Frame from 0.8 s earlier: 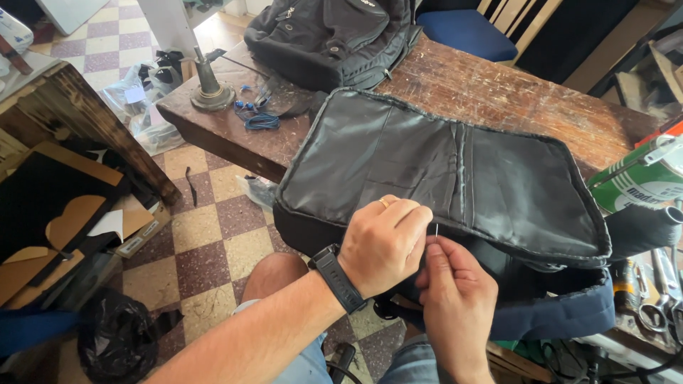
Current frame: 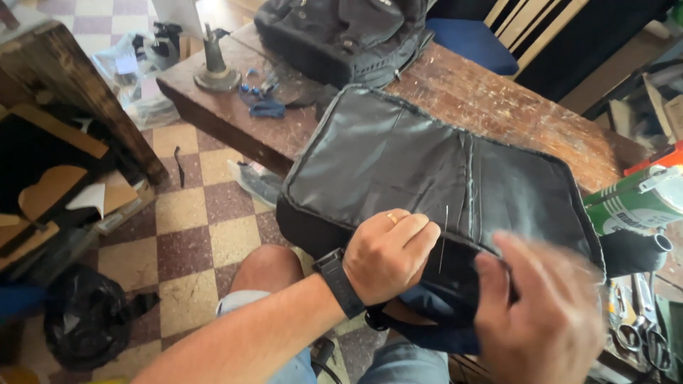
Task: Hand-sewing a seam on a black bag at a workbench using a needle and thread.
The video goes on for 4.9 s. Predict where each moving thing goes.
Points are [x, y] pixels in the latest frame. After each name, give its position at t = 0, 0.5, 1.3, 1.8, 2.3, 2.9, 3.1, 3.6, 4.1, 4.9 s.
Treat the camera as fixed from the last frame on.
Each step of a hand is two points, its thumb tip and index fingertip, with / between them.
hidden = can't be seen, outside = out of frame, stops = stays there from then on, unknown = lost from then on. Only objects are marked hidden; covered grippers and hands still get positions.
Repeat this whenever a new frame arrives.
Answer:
black bag with shiny lining: [438, 197] [425, 200] [401, 200] [400, 200] [399, 200] [398, 200] [398, 201] [404, 201] [407, 200] [410, 201]
sewing needle with thread: [444, 239] [446, 236] [448, 232] [430, 241] [429, 238] [428, 239] [425, 242] [425, 244] [437, 235] [430, 245]
left hand: [424, 227]/[421, 243] [415, 236]/[419, 242] [390, 245]/[399, 249] [388, 240]/[398, 246] [386, 237]/[395, 248] [387, 237]/[396, 246] [382, 237]/[392, 253] [389, 230]/[395, 248] [393, 233]/[399, 247] [398, 231]/[402, 249]
right hand: [480, 248]/[487, 233] [577, 103]/[572, 103] [488, 214]/[459, 222] [460, 212]/[439, 232] [464, 212]/[438, 228] [471, 218]/[434, 231] [467, 223]/[430, 232] [441, 227]/[427, 235] [473, 208]/[450, 218] [463, 226]/[436, 228]

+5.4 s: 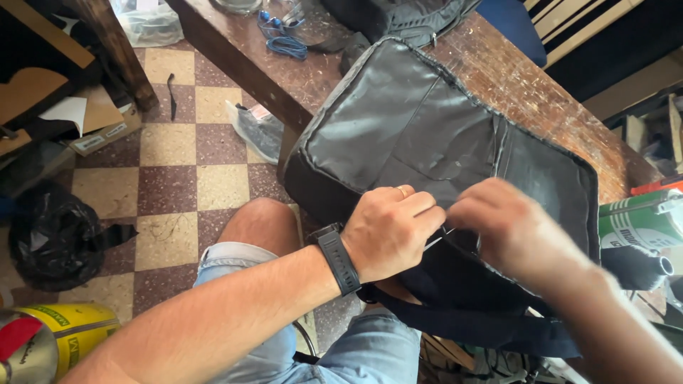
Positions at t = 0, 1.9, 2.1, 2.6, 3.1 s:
black bag with shiny lining: [444, 181] [457, 203] [453, 195] [446, 189] [462, 189]
left hand: [423, 212]/[422, 231] [419, 235]/[423, 228] [402, 232]/[407, 230] [404, 217]/[411, 224] [435, 222]/[417, 233]
right hand: [495, 231]/[455, 225] [473, 377]/[488, 335] [464, 287]/[485, 275] [487, 247]/[481, 244] [489, 238]/[488, 241]

